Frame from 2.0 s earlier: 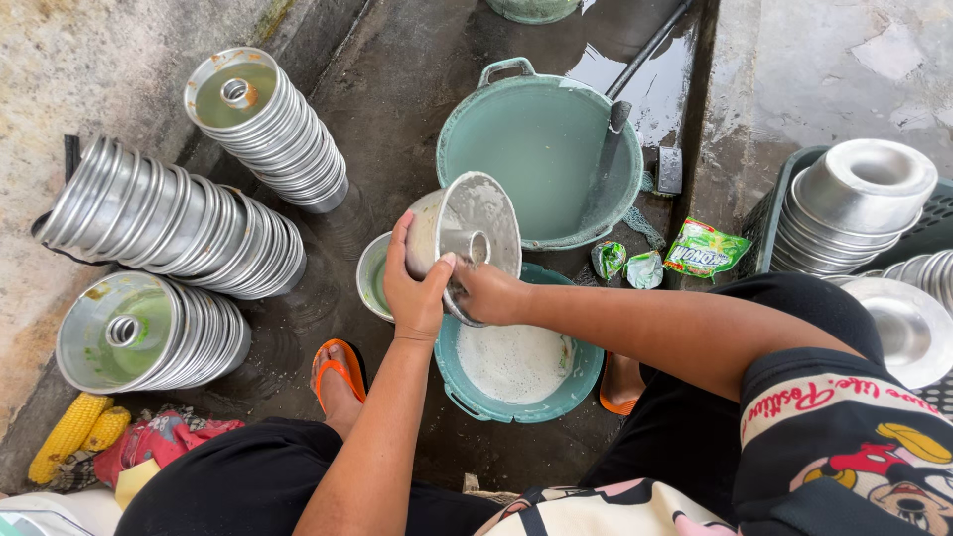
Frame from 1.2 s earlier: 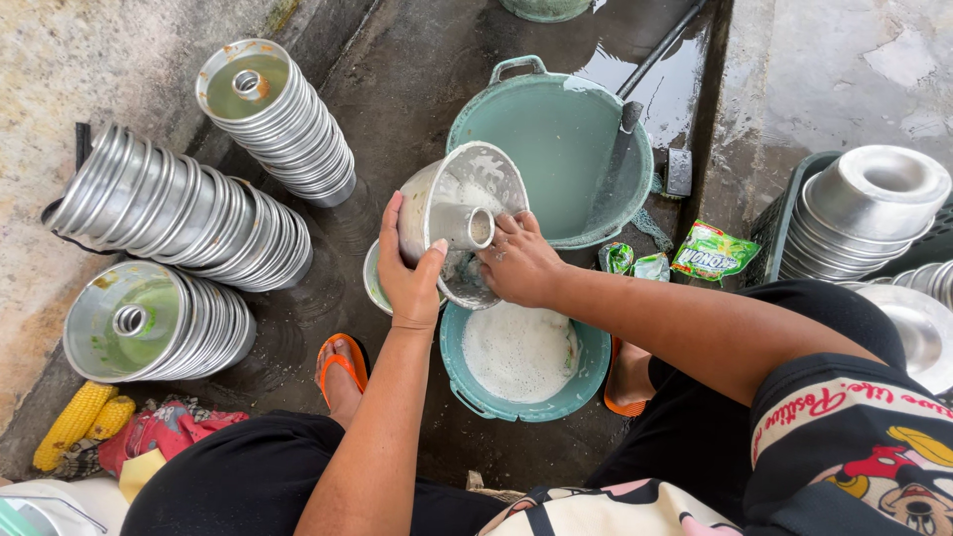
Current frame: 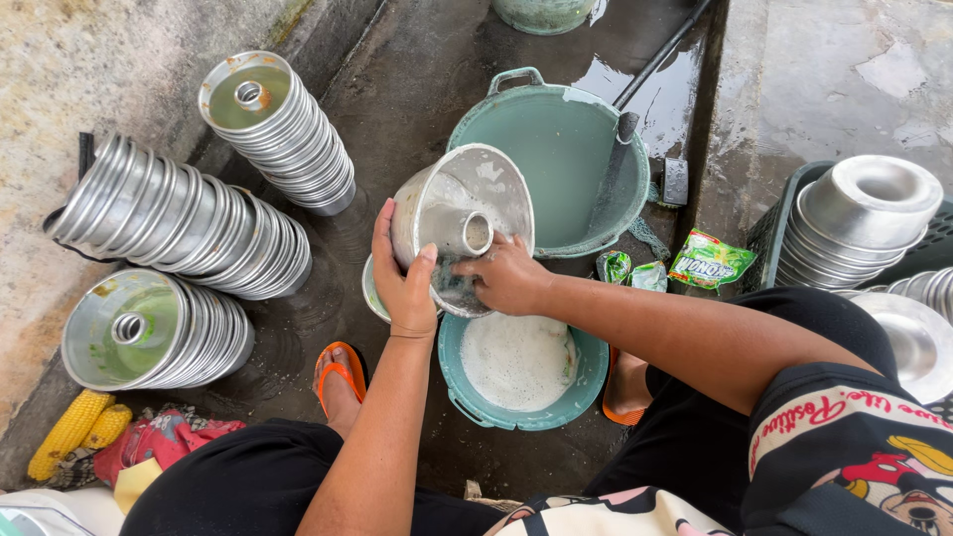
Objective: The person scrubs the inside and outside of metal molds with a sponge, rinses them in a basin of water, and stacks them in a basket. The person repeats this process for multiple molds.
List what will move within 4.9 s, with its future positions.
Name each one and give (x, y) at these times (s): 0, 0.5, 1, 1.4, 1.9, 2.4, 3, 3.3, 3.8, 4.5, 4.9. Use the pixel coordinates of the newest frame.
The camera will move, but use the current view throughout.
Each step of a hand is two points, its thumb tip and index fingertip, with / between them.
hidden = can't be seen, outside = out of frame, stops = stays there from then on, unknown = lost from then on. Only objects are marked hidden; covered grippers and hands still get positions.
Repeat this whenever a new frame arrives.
aluminum ring cake mold: (465, 225) (474, 231) (474, 259) (480, 260) (496, 246) (482, 243) (476, 242) (448, 226) (468, 228) (505, 312) (481, 266)
soapy green scrubbing sponge: (462, 283) (457, 280) (512, 214) (465, 307) (475, 235) (513, 262) (519, 275) (471, 268) (458, 259) (489, 267) (476, 308)
left hand: (429, 249)/(391, 203) (439, 256)/(404, 208) (447, 268)/(420, 224) (453, 269)/(424, 230) (465, 253)/(435, 223) (487, 287)/(447, 219) (467, 279)/(430, 212) (424, 245)/(384, 207) (430, 254)/(396, 229) (461, 287)/(461, 266) (454, 272)/(426, 232)
right hand: (483, 289)/(454, 276) (475, 308)/(440, 286) (521, 274)/(512, 260) (489, 329)/(468, 320) (487, 285)/(466, 268) (490, 229)/(475, 243) (492, 225)/(475, 246) (474, 243)/(465, 261) (461, 271)/(445, 247) (513, 290)/(483, 280) (503, 326)/(499, 314)

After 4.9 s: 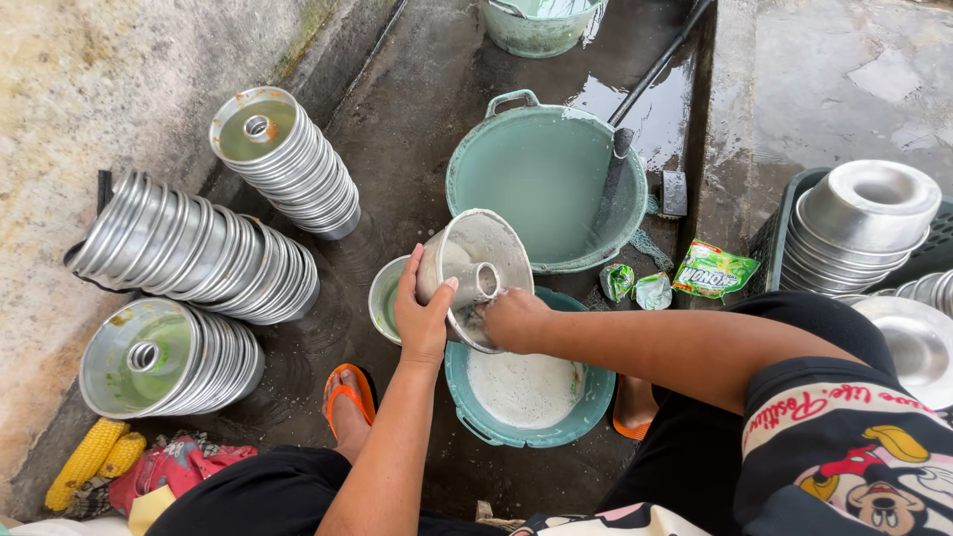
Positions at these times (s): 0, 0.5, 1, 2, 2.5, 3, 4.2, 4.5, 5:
aluminum ring cake mold: (476, 275) (464, 267) (459, 267) (458, 269) (492, 295) (463, 262) (458, 251) (462, 258) (468, 265)
soapy green scrubbing sponge: (475, 317) (454, 313) (464, 310) (468, 311) (490, 251) (464, 274) (501, 236) (471, 230) (487, 249)
left hand: (450, 282)/(421, 244) (407, 269)/(400, 246) (408, 268)/(395, 247) (414, 279)/(394, 246) (450, 292)/(442, 252) (436, 267)/(408, 242) (453, 284)/(402, 228) (461, 279)/(411, 228) (478, 290)/(429, 233)
right hand: (502, 333)/(498, 322) (480, 347)/(450, 328) (496, 325)/(454, 319) (478, 331)/(467, 321) (513, 292)/(499, 281) (478, 286)/(454, 266) (481, 214)/(481, 217) (476, 236)/(471, 213) (471, 276)/(466, 230)

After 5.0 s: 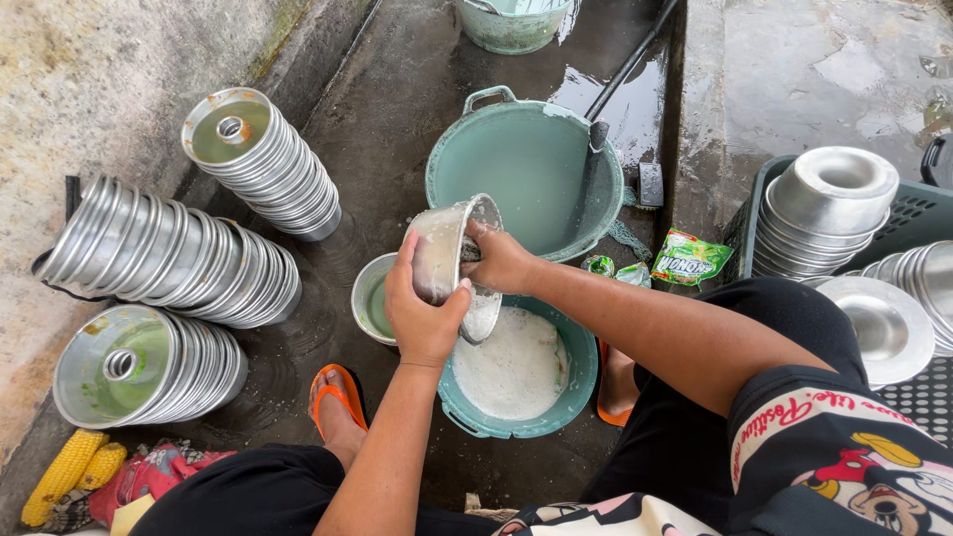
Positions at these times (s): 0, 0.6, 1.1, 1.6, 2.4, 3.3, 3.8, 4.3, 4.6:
aluminum ring cake mold: (453, 262) (453, 262) (457, 275) (450, 269) (458, 256) (451, 261) (465, 257) (482, 298) (453, 278)
soapy green scrubbing sponge: (472, 246) (469, 245) (480, 256) (475, 256) (494, 271) (474, 291) (433, 301) (511, 209) (507, 211)
left hand: (463, 287)/(412, 231) (453, 281)/(412, 227) (468, 293)/(425, 239) (462, 286)/(419, 233) (427, 278)/(391, 230) (423, 272)/(388, 236) (407, 268)/(405, 237) (408, 255)/(429, 264) (425, 258)/(430, 272)
right hand: (457, 273)/(451, 227) (459, 255)/(456, 216) (468, 257)/(466, 227) (463, 263)/(456, 225) (469, 223)/(474, 239) (480, 265)/(467, 259) (450, 345)/(424, 294) (485, 233)/(483, 220) (519, 179)/(500, 196)

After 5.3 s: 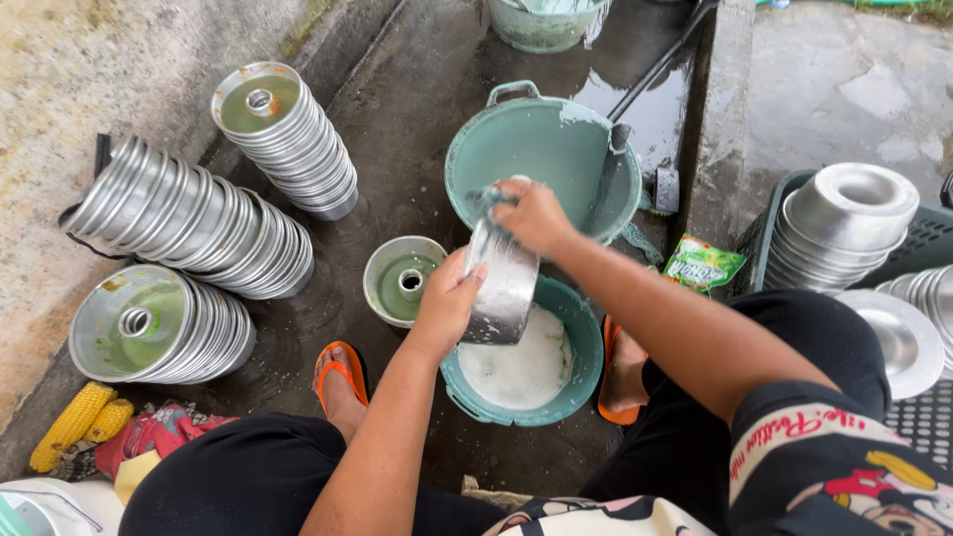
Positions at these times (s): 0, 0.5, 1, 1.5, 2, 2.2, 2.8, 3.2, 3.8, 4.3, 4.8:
aluminum ring cake mold: (499, 283) (463, 272) (428, 249) (440, 233) (453, 268) (465, 251) (420, 240) (435, 252) (499, 247) (453, 249) (523, 183)
soapy green scrubbing sponge: (497, 201) (524, 325) (500, 384) (461, 240) (450, 232) (498, 182) (469, 239) (490, 234) (545, 274) (510, 296) (552, 210)
left hand: (482, 270)/(490, 252) (426, 260)/(436, 250) (416, 253)/(425, 243) (438, 249)/(439, 224) (444, 256)/(452, 234) (428, 240)/(438, 223) (437, 246)/(452, 241) (407, 235)/(430, 234) (503, 299)/(500, 291) (390, 258)/(411, 254) (385, 304)/(367, 303)
right hand: (497, 211)/(495, 197) (514, 324)/(523, 310) (481, 382)/(476, 370) (470, 241)/(461, 230) (436, 253)/(439, 225) (479, 173)/(470, 184) (447, 252)/(454, 221) (478, 239)/(473, 225) (537, 223)/(532, 228) (513, 242)/(487, 244) (528, 188)/(535, 191)

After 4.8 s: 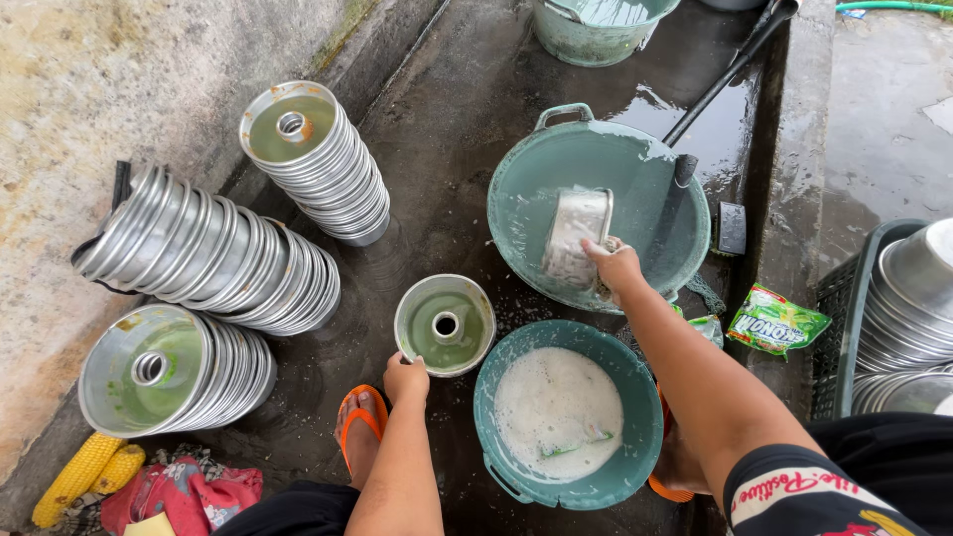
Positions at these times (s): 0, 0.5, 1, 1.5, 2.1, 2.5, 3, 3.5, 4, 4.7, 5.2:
aluminum ring cake mold: (445, 325) (440, 317) (410, 286) (360, 250) (412, 265) (500, 329) (592, 447) (585, 409) (580, 363) (539, 368) (538, 371)
soapy green scrubbing sponge: (608, 265) (571, 281) (544, 382) (529, 419) (493, 314) (488, 343) (519, 330) (535, 281) (523, 361) (520, 386) (494, 377)
left hand: (418, 358)/(399, 354) (417, 350)/(413, 359) (388, 331)/(381, 322) (403, 296)/(324, 273) (453, 304)/(375, 266) (454, 318)/(417, 294) (503, 357)/(506, 321) (496, 345)/(469, 287) (489, 339)/(464, 310) (469, 331)/(449, 296) (467, 344)/(435, 305)
right hand: (583, 241)/(588, 242) (552, 278)/(570, 270) (542, 382)/(547, 372) (539, 451)/(529, 435) (520, 294)/(510, 304) (485, 364)/(471, 345) (552, 348)/(530, 347) (564, 315)/(538, 301) (515, 384)/(491, 363) (541, 416)/(514, 394) (500, 397)/(492, 384)

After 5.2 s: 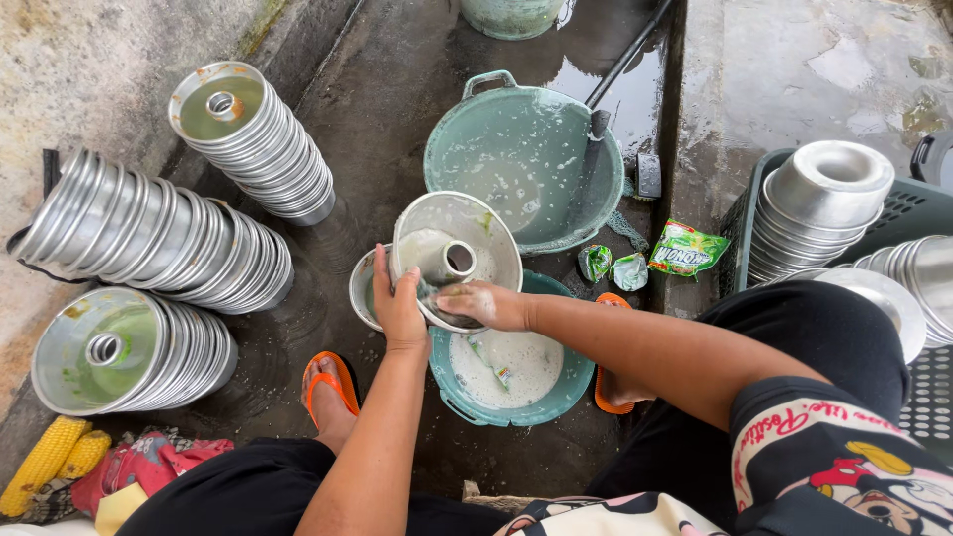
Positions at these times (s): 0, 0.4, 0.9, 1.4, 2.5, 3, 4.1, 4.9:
aluminum ring cake mold: (456, 259) (492, 277) (455, 249) (458, 267) (464, 287) (460, 267) (469, 263) (488, 319)
soapy green scrubbing sponge: (439, 299) (473, 234) (486, 274) (445, 257) (489, 282) (495, 275) (498, 277) (528, 243)
left hand: (412, 271)/(383, 243) (440, 276)/(442, 242) (426, 263)/(400, 221) (415, 258)/(411, 243) (467, 292)/(433, 241) (444, 274)/(412, 230) (443, 268)/(418, 231) (454, 267)/(455, 277)
right hand: (444, 314)/(440, 307) (505, 256)/(499, 253) (500, 264)/(494, 256) (460, 291)/(448, 282) (458, 259)/(455, 250) (482, 292)/(482, 269) (488, 291)/(481, 268) (497, 259)/(493, 242)

